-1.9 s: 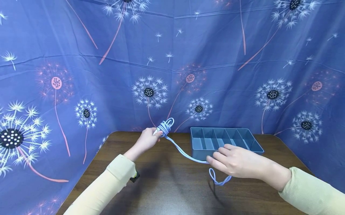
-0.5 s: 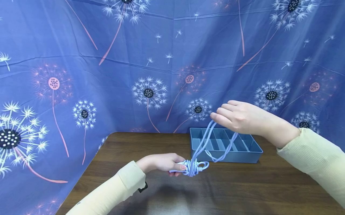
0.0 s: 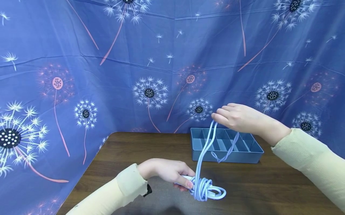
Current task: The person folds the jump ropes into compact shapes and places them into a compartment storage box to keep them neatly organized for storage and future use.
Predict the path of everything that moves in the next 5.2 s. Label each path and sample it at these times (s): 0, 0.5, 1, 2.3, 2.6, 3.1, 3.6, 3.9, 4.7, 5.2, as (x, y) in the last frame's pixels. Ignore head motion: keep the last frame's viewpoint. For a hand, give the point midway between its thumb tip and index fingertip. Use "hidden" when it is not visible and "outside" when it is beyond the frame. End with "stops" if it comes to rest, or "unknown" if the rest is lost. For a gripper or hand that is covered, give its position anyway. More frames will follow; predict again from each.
light blue jump rope: (202, 189) (199, 182) (189, 149) (182, 137) (187, 142) (195, 152) (199, 160) (197, 158) (195, 140) (191, 129)
left hand: (192, 191) (188, 183) (184, 155) (179, 143) (183, 147) (190, 156) (192, 163) (191, 161) (191, 147) (186, 136)
right hand: (220, 117) (223, 129) (217, 148) (203, 157) (205, 150) (205, 143) (204, 144) (204, 145) (202, 146) (198, 148)

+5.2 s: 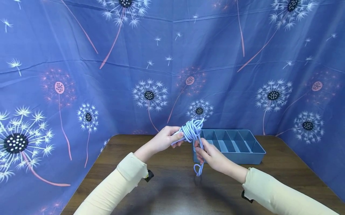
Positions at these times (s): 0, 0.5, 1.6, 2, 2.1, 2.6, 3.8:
light blue jump rope: (191, 131) (183, 124) (186, 132) (188, 141) (187, 148) (204, 164) (198, 143)
left hand: (186, 138) (180, 132) (183, 139) (188, 148) (191, 153) (195, 166) (191, 150)

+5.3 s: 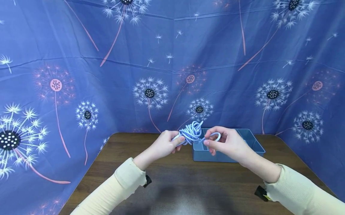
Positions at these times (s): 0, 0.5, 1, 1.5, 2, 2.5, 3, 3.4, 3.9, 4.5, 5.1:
light blue jump rope: (191, 133) (197, 141) (191, 128) (183, 121) (188, 124) (191, 125) (193, 129) (196, 133) (197, 137) (200, 140) (200, 138)
left hand: (186, 143) (189, 149) (187, 139) (182, 133) (184, 128) (188, 128) (189, 132) (191, 137) (193, 141) (197, 146) (197, 144)
right hand: (209, 140) (218, 122) (206, 141) (201, 157) (201, 154) (203, 147) (212, 128) (217, 121) (213, 127) (211, 130) (216, 129)

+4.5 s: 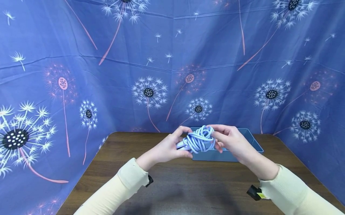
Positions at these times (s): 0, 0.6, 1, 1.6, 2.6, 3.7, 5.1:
left hand: (196, 146) (197, 144) (195, 142) (196, 143) (196, 147) (197, 150) (198, 154)
right hand: (211, 130) (215, 129) (218, 129) (218, 132) (216, 138) (219, 141) (226, 126)

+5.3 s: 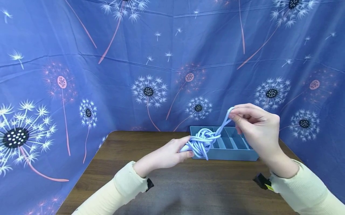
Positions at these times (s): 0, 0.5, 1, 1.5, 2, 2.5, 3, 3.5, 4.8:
light blue jump rope: (201, 143) (198, 142) (202, 138) (202, 136) (199, 130) (198, 121) (197, 124) (199, 129) (201, 135)
left hand: (198, 152) (194, 152) (192, 147) (188, 141) (186, 134) (189, 127) (192, 128) (196, 134) (207, 145)
right hand: (235, 115) (241, 115) (249, 111) (246, 111) (242, 116) (246, 121) (244, 136) (234, 147) (230, 151)

